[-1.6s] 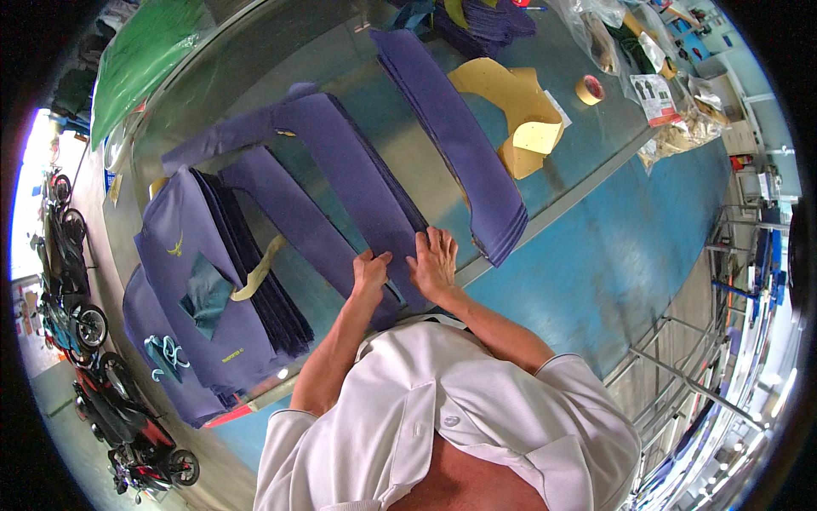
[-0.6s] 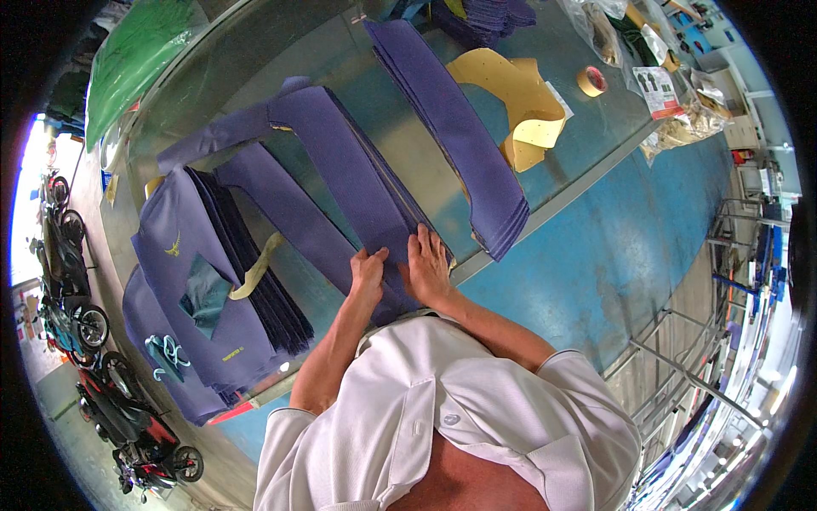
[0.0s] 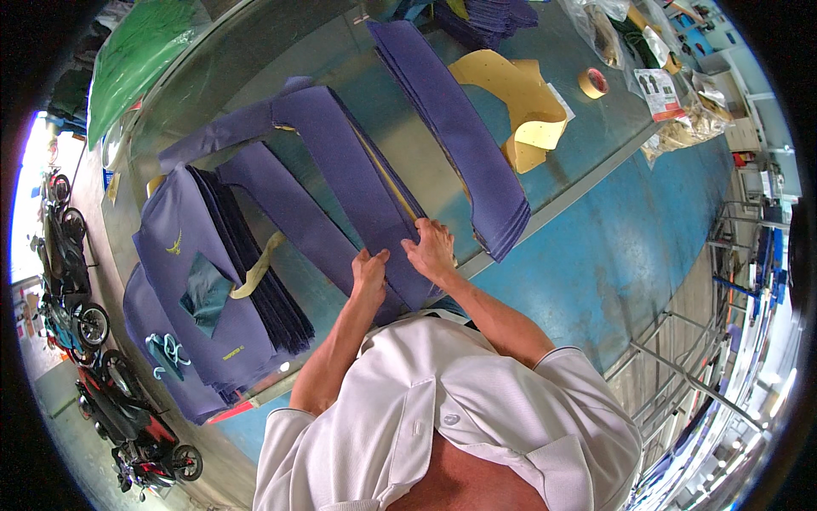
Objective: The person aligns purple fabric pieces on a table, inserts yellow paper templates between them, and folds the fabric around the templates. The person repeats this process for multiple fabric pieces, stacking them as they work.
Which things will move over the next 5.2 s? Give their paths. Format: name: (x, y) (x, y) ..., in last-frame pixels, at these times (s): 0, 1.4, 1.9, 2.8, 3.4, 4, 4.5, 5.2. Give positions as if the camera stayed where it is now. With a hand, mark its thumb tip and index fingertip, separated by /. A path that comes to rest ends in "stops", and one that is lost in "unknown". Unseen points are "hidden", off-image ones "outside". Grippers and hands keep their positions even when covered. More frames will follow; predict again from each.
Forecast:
purple fabric strip: (356, 183) (367, 193) (305, 213) (306, 226) stops
yellow paper template: (393, 187) (393, 187) (393, 187) (393, 187) (364, 183) (368, 180) (378, 187) (544, 83)
left hand: (385, 250)/(379, 249) (337, 156)/(335, 154) (256, 171)/(244, 161) (304, 206)/(279, 197) (386, 236)/(385, 240) (382, 237)/(381, 238) (397, 236)/(405, 242) (382, 244)/(382, 244)
right hand: (406, 244)/(418, 227) (434, 271)/(430, 256) (387, 277)/(390, 263) (396, 284)/(404, 267) (418, 250)/(429, 232) (422, 239)/(432, 222) (416, 219)/(413, 216) (565, 59)/(565, 57)

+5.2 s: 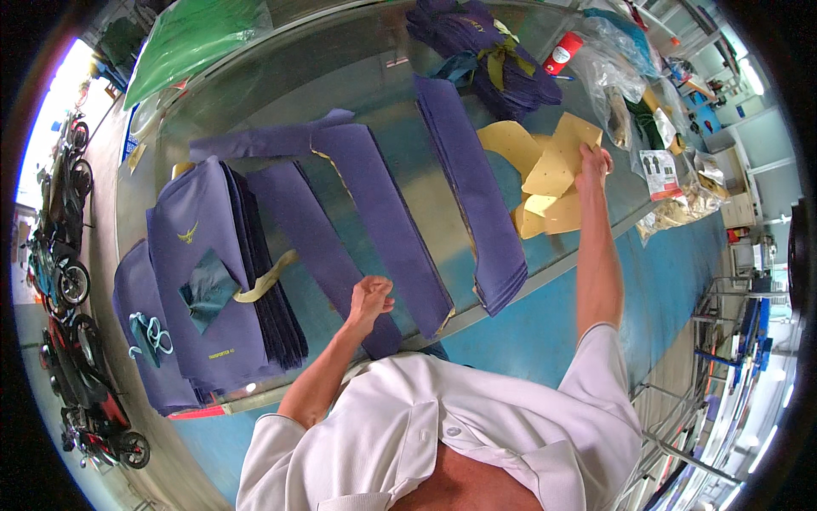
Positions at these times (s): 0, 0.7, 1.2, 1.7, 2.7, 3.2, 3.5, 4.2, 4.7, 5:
purple fabric strip: (387, 224) (387, 224) (381, 206) (376, 206) (369, 238) (333, 256) (335, 253) (325, 250) stops
yellow paper template: (560, 160) (535, 147) stops
left hand: (389, 283)/(388, 284) (409, 285)/(405, 289) (411, 290)/(412, 287) (423, 267)/(421, 271) (335, 169)/(324, 152) (293, 198)/(297, 194) (288, 197)/(270, 197) (388, 246)/(376, 247) (381, 241)/(379, 250) (378, 240)/(379, 252)
right hand: (582, 140)/(582, 138) (408, 306)/(418, 278) (435, 286)/(436, 274) (425, 294)/(428, 279) (433, 317)/(428, 303) (399, 331)/(400, 323) (401, 330)/(403, 326) (424, 312)/(429, 292) (417, 316)/(425, 294) (425, 304)/(433, 284)

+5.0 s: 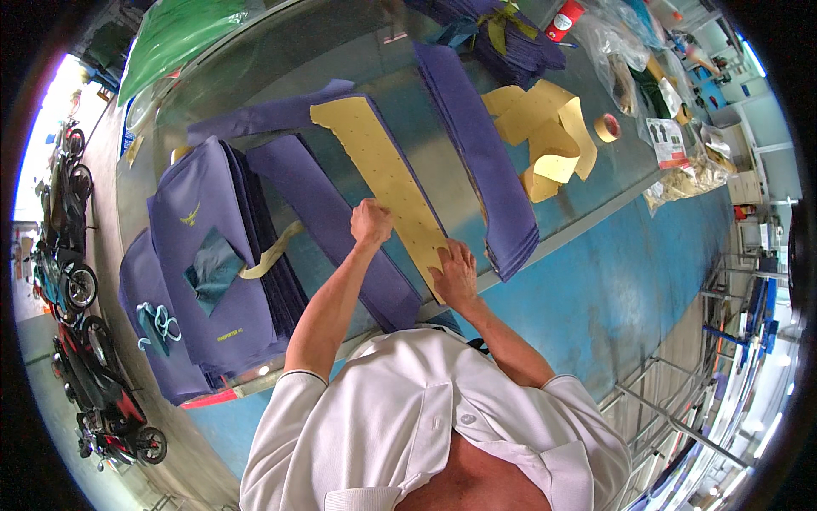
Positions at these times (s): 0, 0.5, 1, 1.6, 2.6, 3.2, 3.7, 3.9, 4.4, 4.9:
yellow paper template: (392, 185) (391, 188) (397, 192) (533, 105) (543, 121) stops
left hand: (382, 208)/(384, 220) (384, 211)/(385, 218) (388, 204)/(395, 207) (392, 223)/(392, 223) (415, 237)/(395, 242) (426, 246)/(418, 243) (438, 246)/(430, 251) (439, 248)/(432, 251) (434, 251)/(432, 250) (439, 271)/(433, 265)
right hand: (433, 271)/(440, 250) (434, 274)/(440, 251) (427, 227)/(441, 211) (562, 94)/(563, 89) (428, 276)/(437, 239) (451, 260)/(451, 245) (451, 254)/(452, 249) stops

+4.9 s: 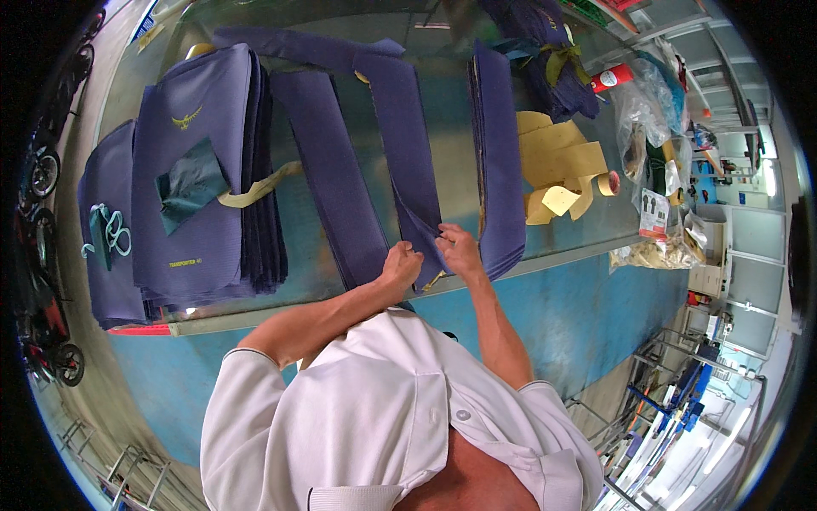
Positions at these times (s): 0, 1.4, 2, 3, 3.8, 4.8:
purple fabric strip: (408, 160) (407, 161) (428, 188) (333, 185) (329, 172) (329, 172)
yellow paper template: hidden (419, 266) (419, 266) (419, 266) (404, 167) (410, 170)
left hand: (419, 258)/(412, 250) (424, 216)/(420, 216) (395, 97)/(402, 97) (295, 113)/(284, 105) (407, 208)/(386, 200) (405, 213)/(388, 201)
right hand: (437, 242)/(439, 241) (457, 238)/(467, 236) (462, 271)/(457, 252) (380, 283)/(380, 266) (423, 237)/(436, 232) (441, 230)/(443, 231)

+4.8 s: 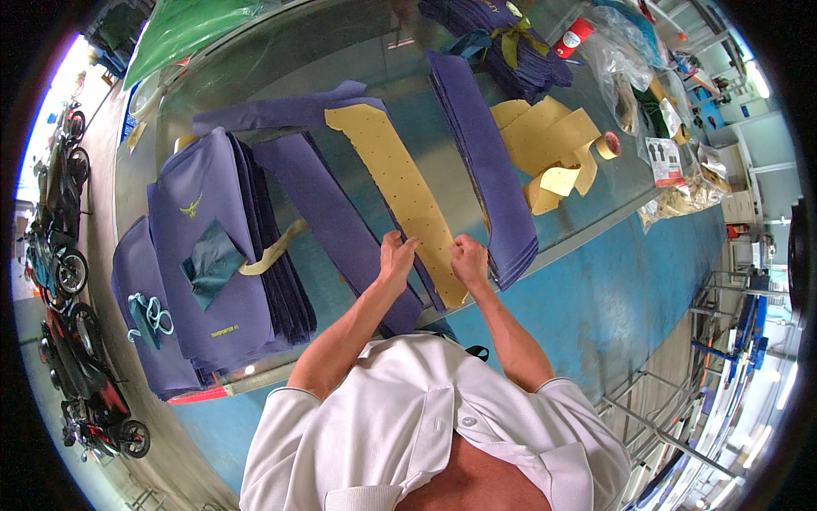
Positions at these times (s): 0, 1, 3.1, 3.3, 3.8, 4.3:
purple fabric strip: hidden (401, 197) (447, 241) (401, 210) (337, 225) (347, 231)
yellow paper template: (406, 198) (575, 129) (550, 133) stops
left hand: (414, 238)/(397, 232) (414, 242)/(392, 235) (392, 161)/(390, 156) (335, 137)/(329, 127) (284, 161)/(275, 159) (337, 239)/(323, 244)
right hand: (453, 245)/(456, 245) (602, 110)/(603, 110) (495, 303)/(493, 297) (459, 284)/(457, 279) (390, 283)/(397, 283) (398, 294)/(418, 270)

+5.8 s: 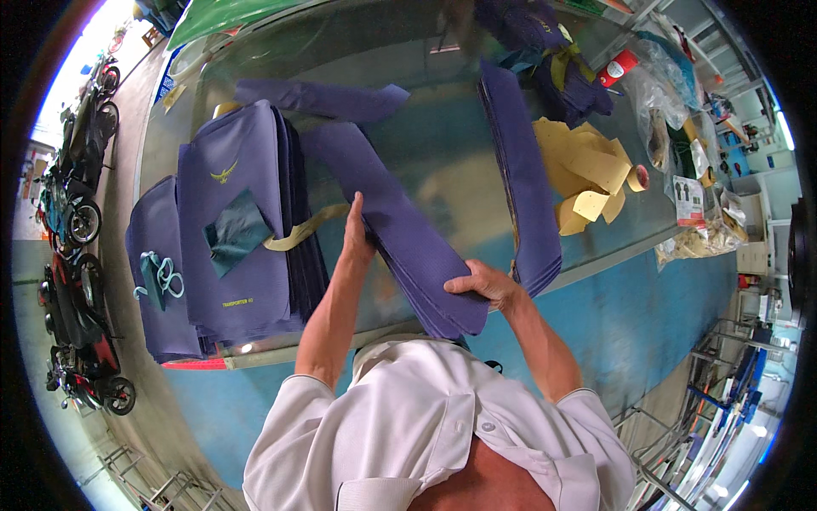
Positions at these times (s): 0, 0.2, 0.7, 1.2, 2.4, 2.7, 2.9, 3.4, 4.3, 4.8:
stack of purple fabric strips: (402, 234) (404, 236) (403, 229) (422, 214) (420, 189) (419, 191) (422, 193) (423, 196) (421, 193) (416, 187)
left hand: (361, 192)/(381, 194) (356, 174)/(374, 176) (373, 175)/(376, 179) (385, 145)/(364, 143) (445, 234)/(454, 198) (482, 209)/(502, 183) (487, 195)/(509, 178) (433, 117)/(434, 112) (408, 136)/(402, 129) (377, 118)/(351, 107)
right hand: (451, 284)/(439, 275) (460, 295)/(454, 281) (439, 323)/(436, 307) (468, 324)/(468, 295) (435, 267)/(437, 257) (431, 267)/(435, 257) (430, 269)/(433, 259) (435, 270)/(436, 254) (442, 276)/(444, 266) (440, 277)/(444, 268)

